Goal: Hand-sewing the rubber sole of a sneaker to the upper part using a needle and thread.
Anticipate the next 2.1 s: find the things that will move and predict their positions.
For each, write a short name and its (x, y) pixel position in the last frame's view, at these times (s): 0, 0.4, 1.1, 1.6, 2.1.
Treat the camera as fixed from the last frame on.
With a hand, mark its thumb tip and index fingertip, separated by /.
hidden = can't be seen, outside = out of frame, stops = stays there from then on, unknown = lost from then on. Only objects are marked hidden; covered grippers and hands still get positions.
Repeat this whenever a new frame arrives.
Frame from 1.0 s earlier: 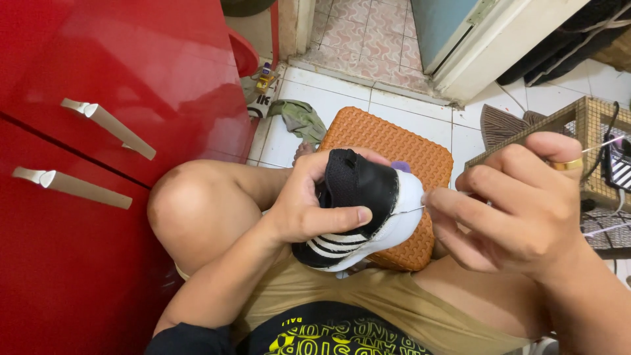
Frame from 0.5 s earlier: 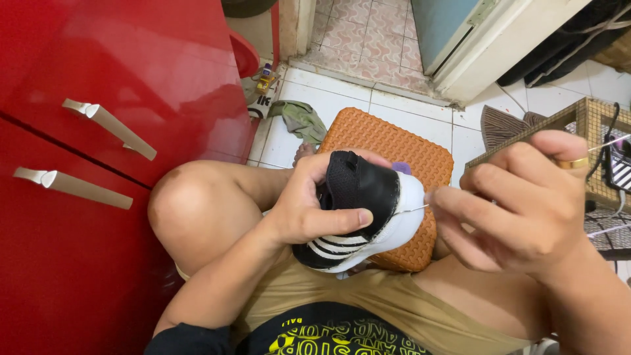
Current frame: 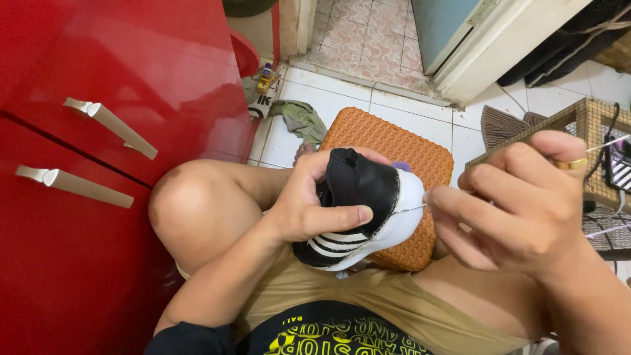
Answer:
sewing awl needle: (419, 207) (427, 192) (427, 194) (428, 193) (423, 201)
right hand: (432, 196)/(442, 198) (446, 183)/(448, 184) (440, 183)/(445, 184) (445, 177)/(448, 182) (433, 186)/(440, 192)

